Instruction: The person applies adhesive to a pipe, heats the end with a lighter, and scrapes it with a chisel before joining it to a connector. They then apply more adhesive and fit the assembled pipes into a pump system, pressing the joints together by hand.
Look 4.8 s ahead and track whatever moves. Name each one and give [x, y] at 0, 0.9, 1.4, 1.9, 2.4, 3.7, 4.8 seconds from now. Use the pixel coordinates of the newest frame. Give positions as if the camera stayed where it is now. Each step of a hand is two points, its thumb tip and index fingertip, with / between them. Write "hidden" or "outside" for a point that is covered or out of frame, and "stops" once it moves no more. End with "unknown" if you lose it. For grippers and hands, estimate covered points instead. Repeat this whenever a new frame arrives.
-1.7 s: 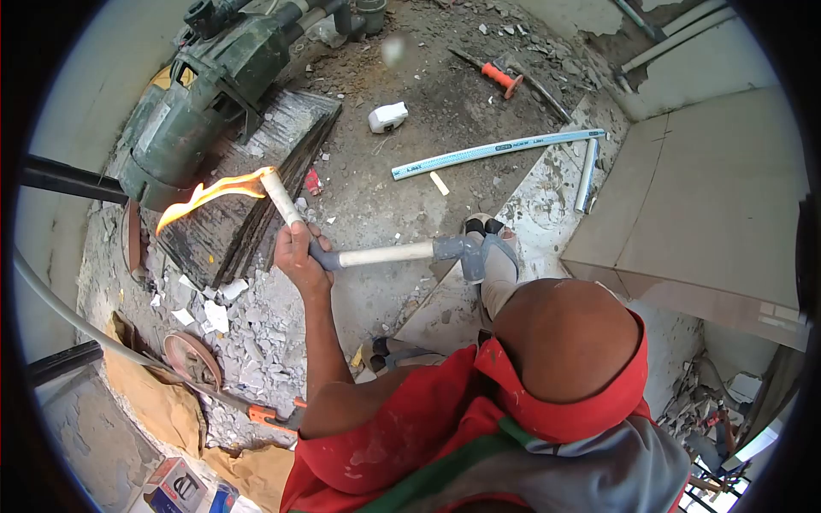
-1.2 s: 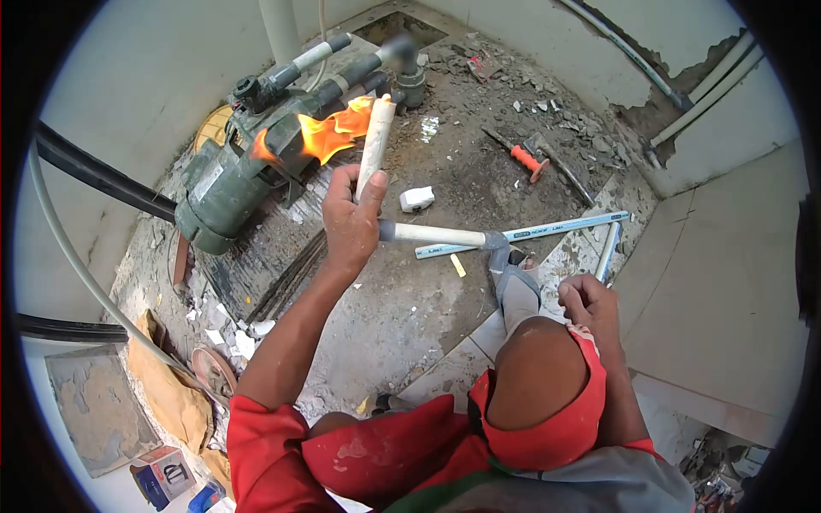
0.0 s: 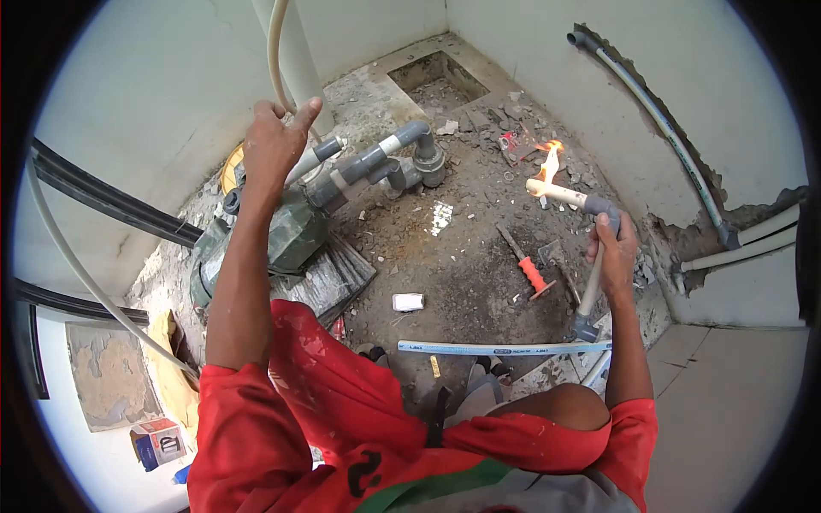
white pipe assembly with grey elbows: [603, 213] [583, 197] [597, 214] [581, 201] [579, 207] [572, 253] [578, 259]
long beige cable: [275, 58] [226, 116] [194, 72] [187, 104] [220, 103] stops
left hand: [312, 100]/[288, 124] [251, 104]/[256, 114] [188, 65]/[182, 68] [178, 101]/[172, 98] [231, 142]/[204, 135] [408, 341]/[412, 302] [453, 312]/[442, 291]
right hand: [604, 217]/[601, 217] [582, 198]/[577, 202] [601, 217]/[594, 220] [584, 200]/[579, 208] [582, 207]/[574, 216] [583, 235]/[558, 249] [589, 244]/[569, 253]

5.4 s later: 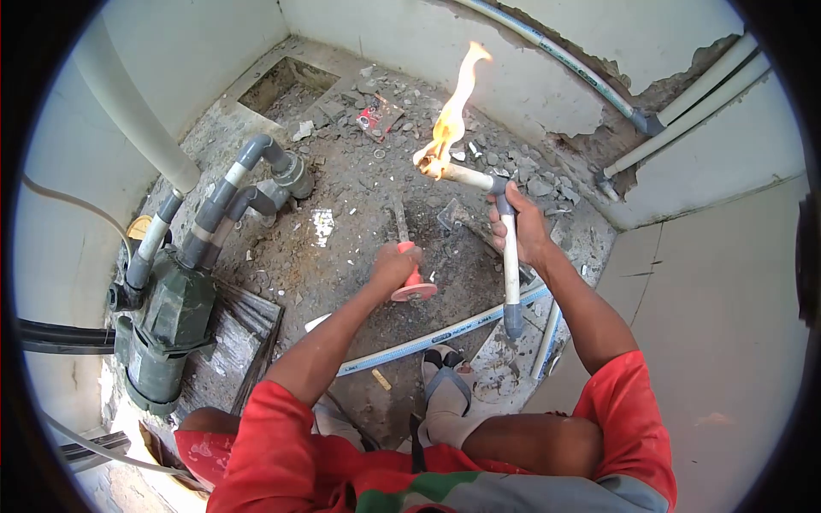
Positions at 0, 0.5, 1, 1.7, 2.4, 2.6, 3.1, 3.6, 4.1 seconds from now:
white pipe assembly with grey elbows: [503, 200] [453, 191] [447, 180] [436, 208] [419, 170] [417, 157] [424, 186] [423, 205] [416, 180]
chisel with orange handle: [407, 249] [291, 293] [277, 306] [259, 279] [260, 302] [244, 307] [247, 275] [245, 255] [249, 290]
left hand: [416, 253]/[408, 258] [302, 314]/[281, 302] [284, 325]/[267, 310] [252, 300]/[252, 273] [268, 328]/[278, 306] [249, 325]/[270, 309] [250, 303]/[249, 264] [237, 275]/[242, 246] [258, 311]/[258, 286]
right hand: [513, 181]/[492, 198] [457, 166]/[440, 186] [450, 164]/[442, 183] [428, 188]/[434, 218] [420, 178]/[415, 163] [417, 165]/[413, 146] [416, 169]/[416, 187] [414, 187]/[422, 213] [411, 182]/[411, 180]

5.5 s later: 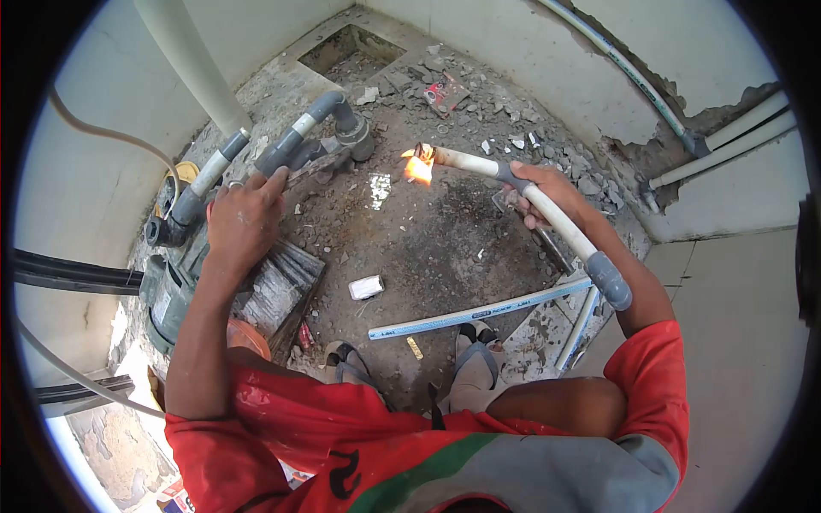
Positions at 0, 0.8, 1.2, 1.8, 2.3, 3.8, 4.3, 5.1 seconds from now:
white pipe assembly with grey elbows: [516, 180] [504, 126] [349, 85] [334, 79] [331, 83] [311, 78] [325, 102] [323, 98]
chisel with orange handle: [285, 183] [357, 253] [414, 276] stops
left hand: [275, 201]/[280, 172] [362, 270]/[351, 261] [397, 282]/[395, 263] [218, 156]/[209, 158] [219, 154]/[213, 160] stops
right hand: [515, 161]/[509, 189] [504, 121]/[495, 132] [335, 88]/[349, 85] [326, 78]/[332, 85] [324, 82]/[330, 87] [303, 69]/[314, 86] [326, 90]/[329, 107] [326, 87]/[325, 109]

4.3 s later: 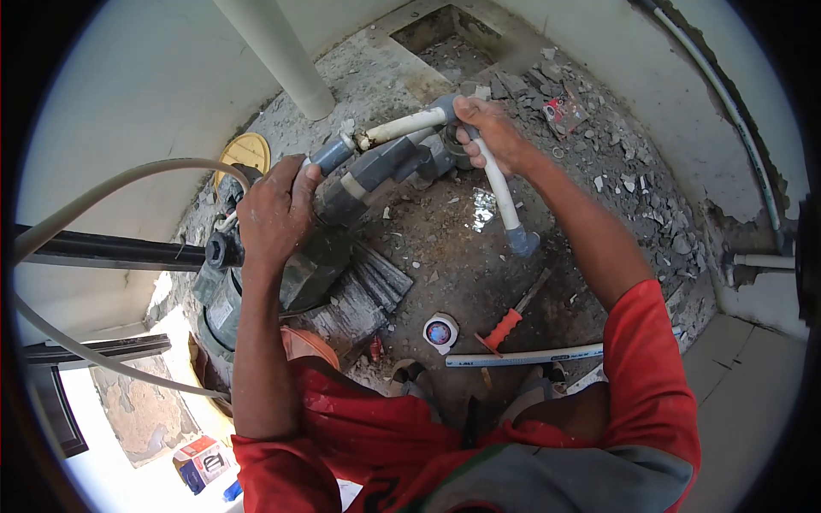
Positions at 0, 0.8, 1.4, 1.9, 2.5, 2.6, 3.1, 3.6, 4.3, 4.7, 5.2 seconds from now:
white pipe assembly with grey elbows: [452, 110] [453, 108] [450, 108] [459, 105] [452, 93] [448, 95] [455, 85] [451, 100] [448, 99] [451, 103] [458, 107]
right hand: [456, 97]/[454, 117] [460, 96]/[451, 120] [469, 105]/[462, 120] [469, 104]/[465, 107] [454, 83]/[452, 99] [450, 83]/[446, 101] [455, 69]/[450, 93] [453, 79]/[452, 109] [447, 77]/[446, 109] [451, 82]/[453, 116] [466, 96]/[458, 116]

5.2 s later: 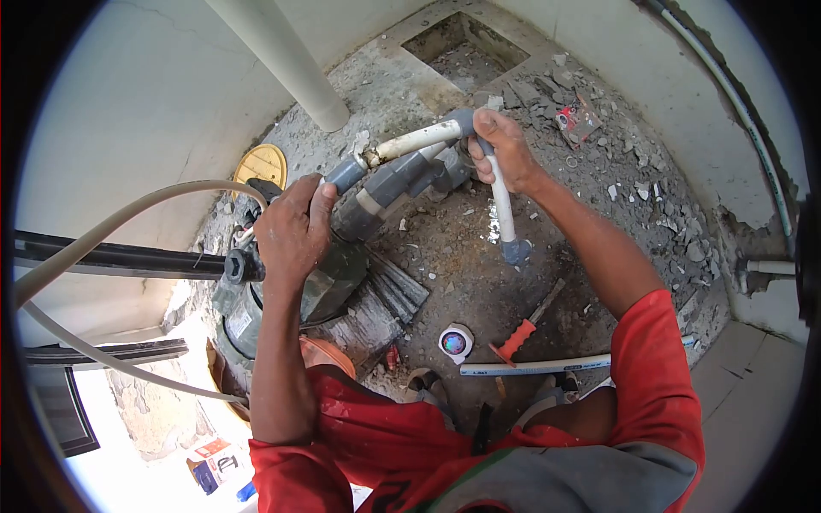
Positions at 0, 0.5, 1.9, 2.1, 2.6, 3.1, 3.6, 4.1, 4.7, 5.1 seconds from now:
white pipe assembly with grey elbows: [470, 123] [467, 128] [461, 115] [465, 116] [472, 119] [490, 118] [480, 117] [472, 100] [475, 101] [470, 137]
left hand: [330, 185]/[320, 188] [330, 185]/[319, 189] [329, 185]/[320, 185] [328, 185]/[320, 186] [329, 189]/[319, 188] [331, 183]/[322, 182] [378, 169]/[340, 174] [372, 169]/[341, 173] [378, 179]/[354, 145] [379, 176]/[355, 148]
right hand: [476, 112]/[469, 132] [478, 121]/[471, 137] [466, 99]/[461, 123] [471, 99]/[462, 121] [478, 103]/[472, 122] [471, 124]/[468, 123] [467, 135]/[466, 110] [453, 103]/[467, 116] [465, 103]/[466, 113] [471, 119]/[463, 142]

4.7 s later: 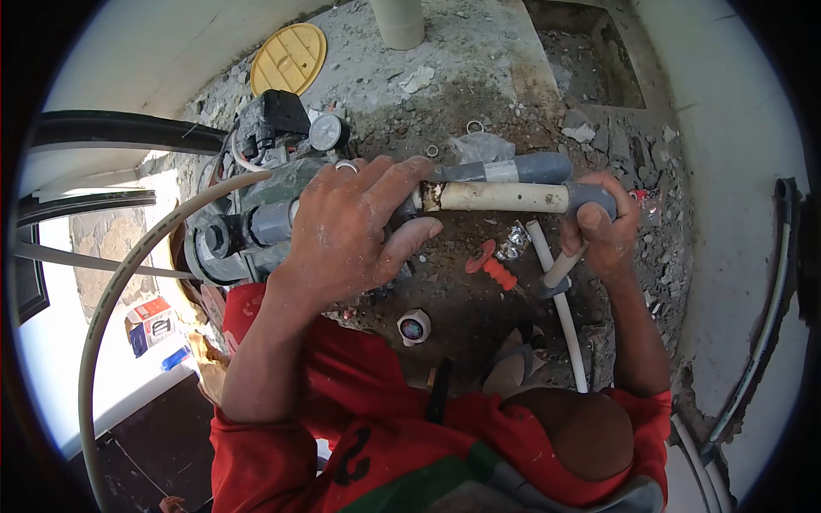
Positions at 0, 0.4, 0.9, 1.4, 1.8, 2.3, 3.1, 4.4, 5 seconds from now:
white pipe assembly with grey elbows: [590, 199] [552, 210] [553, 199] [554, 196] [555, 199] [556, 205] [564, 202] [573, 181] [581, 188]
left hand: [430, 229]/[423, 167] [434, 227]/[422, 169] [431, 221]/[426, 176] [417, 213]/[413, 179] [415, 215]/[414, 180] [422, 219]/[413, 181] [430, 216]/[423, 178] [417, 210]/[411, 178] [415, 213]/[420, 179]
right hand: [582, 203]/[569, 189] [568, 196]/[541, 205] [567, 178]/[537, 200] [564, 167]/[544, 208] [570, 178]/[538, 195] [577, 185]/[541, 199] [584, 188]/[547, 188] [575, 168]/[563, 182] [565, 187]/[563, 189]

